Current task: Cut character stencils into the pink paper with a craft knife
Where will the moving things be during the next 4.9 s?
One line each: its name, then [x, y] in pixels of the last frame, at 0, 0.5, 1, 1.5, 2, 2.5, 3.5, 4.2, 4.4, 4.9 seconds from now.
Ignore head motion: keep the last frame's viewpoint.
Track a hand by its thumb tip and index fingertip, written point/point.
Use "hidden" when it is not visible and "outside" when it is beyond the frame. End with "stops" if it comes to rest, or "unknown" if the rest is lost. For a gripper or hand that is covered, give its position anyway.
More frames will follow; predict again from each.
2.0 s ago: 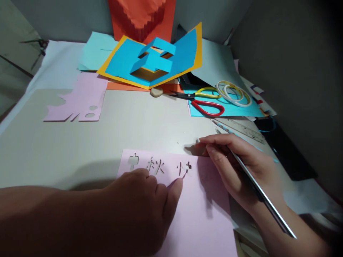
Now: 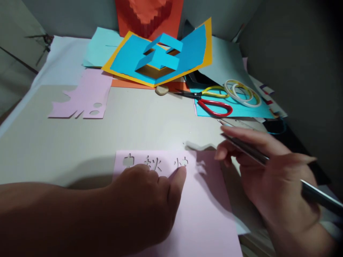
metal craft knife: [258, 184] [264, 184] [259, 195] [256, 193] [254, 191] [252, 191] [247, 195] [246, 192] stops
left hand: [159, 197]/[184, 169] [164, 195]/[185, 166] [162, 203]/[186, 169] [166, 200]/[187, 171] [167, 203]/[187, 172] [169, 204]/[188, 173] [171, 195]/[185, 173] [169, 193]/[185, 172] [168, 194]/[185, 172] [166, 197]/[185, 173]

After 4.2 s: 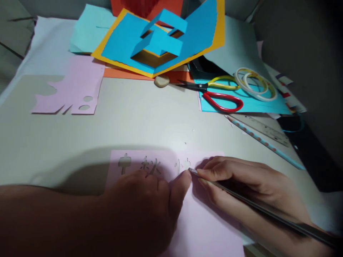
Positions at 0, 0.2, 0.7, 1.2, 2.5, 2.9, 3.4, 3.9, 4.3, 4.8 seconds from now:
metal craft knife: [263, 208] [263, 208] [262, 207] [263, 207] [264, 195] [262, 202] [259, 209] stops
left hand: [168, 198]/[186, 175] [167, 199]/[186, 175] [165, 202]/[187, 176] [168, 203]/[187, 176] [167, 202]/[189, 175] [169, 199]/[188, 170] [166, 201]/[186, 172] [163, 198]/[185, 171] stops
right hand: [198, 183]/[196, 182] [200, 185]/[199, 186] [201, 185]/[201, 188] [200, 185]/[197, 183] [206, 176]/[202, 178] [189, 182]/[194, 178] [203, 180]/[203, 181] [204, 180]/[203, 185] [205, 180]/[205, 185] [208, 179]/[208, 186]

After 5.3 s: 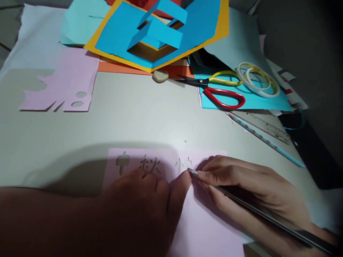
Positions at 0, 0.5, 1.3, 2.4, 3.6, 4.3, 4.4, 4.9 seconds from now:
metal craft knife: [263, 215] [262, 213] [261, 210] [263, 211] [266, 190] [263, 203] [263, 204] [263, 206]
left hand: [169, 201]/[186, 176] [168, 201]/[185, 177] [168, 201]/[184, 176] [168, 197]/[184, 177] [165, 201]/[185, 175] [168, 198]/[189, 168] [169, 197]/[189, 168] [168, 191]/[188, 169]
right hand: [204, 182]/[200, 186] [203, 178]/[196, 184] [203, 180]/[201, 184] [203, 182]/[205, 188] [208, 172]/[204, 173] [202, 177]/[203, 178] [205, 177]/[207, 183] [209, 175]/[207, 184]

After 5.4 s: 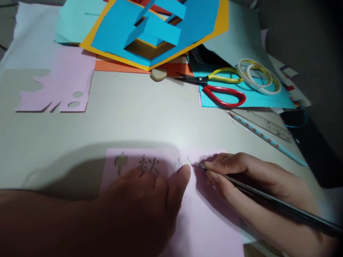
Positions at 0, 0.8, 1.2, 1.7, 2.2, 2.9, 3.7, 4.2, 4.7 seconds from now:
metal craft knife: [265, 198] [267, 206] [268, 208] [270, 201] [279, 204] hidden [247, 238] [252, 231] [211, 186]
pink paper sheet with cut characters: [173, 208] [173, 210] [173, 210] [174, 209] [173, 209] [170, 220] [167, 203] [169, 201] [171, 197]
left hand: [165, 194]/[185, 168] [165, 196]/[186, 170] [165, 197]/[186, 171] [168, 200]/[186, 171] [169, 208]/[183, 182] [169, 220]/[184, 198] [154, 187]/[172, 167] [152, 182]/[174, 159] [156, 187]/[172, 162]
right hand: [211, 177]/[208, 183] [205, 178]/[203, 182] [206, 177]/[203, 182] [210, 177]/[210, 185] [213, 182]/[221, 198] outside [225, 201]/[201, 185] [223, 191]/[200, 175] [192, 162]/[179, 161]

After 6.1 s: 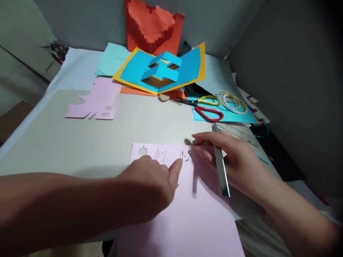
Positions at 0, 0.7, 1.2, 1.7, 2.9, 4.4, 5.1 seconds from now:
metal craft knife: [220, 161] [226, 163] [223, 165] [224, 165] [224, 166] [244, 241] [252, 237]
pink paper sheet with cut characters: [177, 194] [179, 194] [179, 194] [179, 193] [178, 193] [164, 176] [166, 167]
left hand: [165, 179]/[181, 161] [171, 180]/[179, 160] [168, 180]/[179, 161] [168, 181]/[178, 161] [165, 181]/[176, 161] [167, 166]/[173, 145] [168, 167]/[172, 147]
right hand: [201, 148]/[193, 139] [200, 150]/[197, 144] [199, 153]/[195, 143] [199, 155]/[195, 144] [203, 154]/[195, 145] [214, 233]/[204, 201] unknown

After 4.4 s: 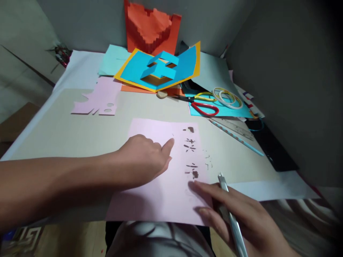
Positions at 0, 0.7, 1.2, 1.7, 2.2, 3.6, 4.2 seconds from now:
metal craft knife: [232, 218] [237, 211] [242, 204] [237, 174] [228, 193] [208, 198] [207, 195]
pink paper sheet with cut characters: [162, 166] [164, 158] stops
left hand: [165, 157]/[171, 139] [166, 158]/[170, 140] [166, 156]/[172, 141] [169, 171]/[174, 151] [173, 171]/[177, 156] [177, 172]/[186, 155] [170, 177]/[186, 153]

